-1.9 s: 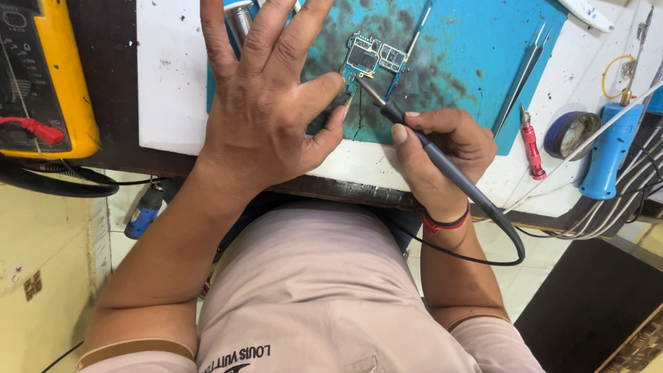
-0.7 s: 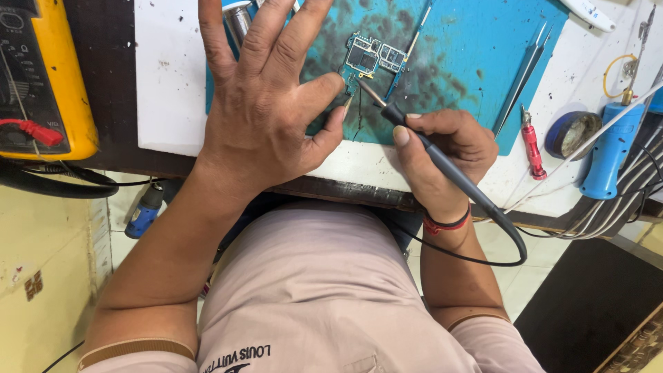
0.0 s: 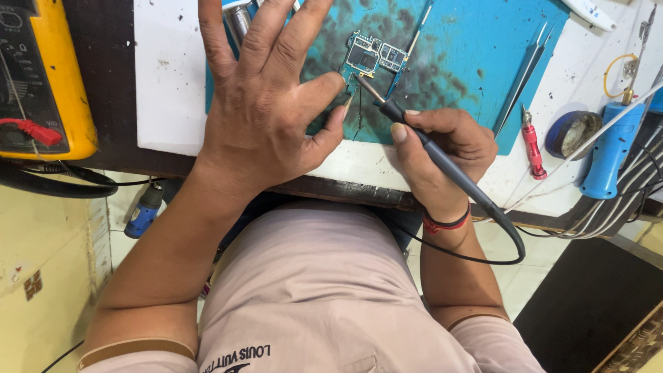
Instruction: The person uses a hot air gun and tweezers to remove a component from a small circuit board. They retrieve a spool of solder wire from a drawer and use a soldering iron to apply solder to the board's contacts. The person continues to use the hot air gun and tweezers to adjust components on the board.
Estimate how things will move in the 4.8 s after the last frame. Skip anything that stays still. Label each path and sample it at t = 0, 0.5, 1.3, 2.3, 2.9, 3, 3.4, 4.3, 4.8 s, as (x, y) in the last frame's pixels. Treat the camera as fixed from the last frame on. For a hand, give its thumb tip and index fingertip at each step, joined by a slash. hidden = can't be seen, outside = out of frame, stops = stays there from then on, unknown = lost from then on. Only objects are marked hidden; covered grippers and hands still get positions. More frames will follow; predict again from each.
dark grey soldering iron: (435, 154) (436, 155) (435, 154) (446, 159) (472, 151) (474, 152) (491, 154) (474, 151) (501, 152)
white spool of solder wire: (239, 23) (239, 23) (239, 23) (239, 23) (234, 20) (227, 17) (216, 21) stops
left hand: (325, 116)/(326, 99) (325, 116)/(326, 99) (325, 116)/(326, 98) (325, 115)/(326, 98) (313, 108)/(310, 95) (305, 99)/(308, 86) (308, 85)/(319, 63) (331, 109)/(355, 36) (334, 109)/(351, 38)
right hand: (402, 127)/(413, 120) (400, 126)/(413, 120) (400, 126)/(413, 119) (416, 128)/(429, 127) (465, 116)/(466, 114) (468, 116)/(467, 114) (486, 110)/(491, 107) (456, 117)/(465, 109) (492, 112)/(482, 114)

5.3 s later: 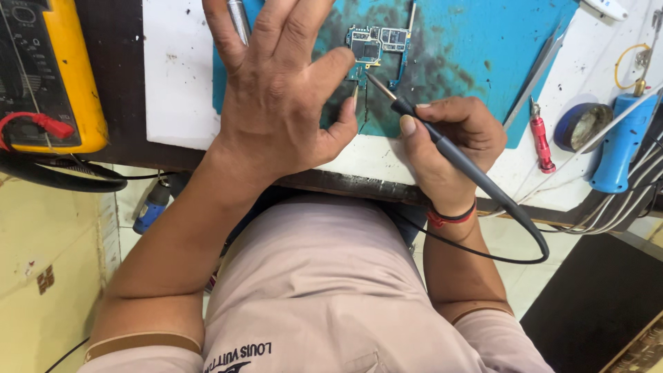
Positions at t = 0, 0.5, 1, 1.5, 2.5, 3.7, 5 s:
white spool of solder wire: (238, 19) (236, 23) (236, 23) (236, 23) (236, 23) (236, 23) (212, 6)
left hand: (332, 107)/(336, 72) (330, 104)/(334, 76) (327, 104)/(333, 77) (329, 104)/(335, 77) (327, 103)/(333, 76) (328, 100)/(334, 75) (340, 94)/(349, 42)

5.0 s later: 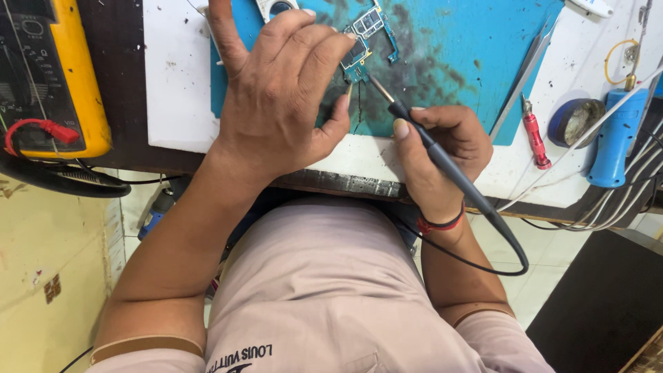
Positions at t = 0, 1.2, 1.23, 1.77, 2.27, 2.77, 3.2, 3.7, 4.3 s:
left hand: (333, 97)/(339, 46) (327, 102)/(335, 75) stops

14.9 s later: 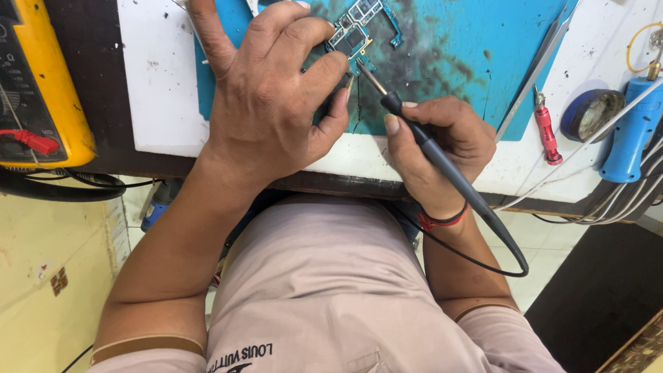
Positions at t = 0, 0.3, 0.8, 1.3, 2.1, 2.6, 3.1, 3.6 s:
dark grey soldering iron: (433, 151) (434, 151) (435, 151) (436, 152) (436, 153) (437, 153) (438, 153) (509, 160)
right hand: (394, 118)/(411, 112) (394, 117)/(412, 111) (395, 117)/(413, 110) (396, 117)/(414, 112) (398, 117)/(416, 112) (400, 117)/(417, 114) (400, 119)/(417, 116) (479, 104)/(495, 109)

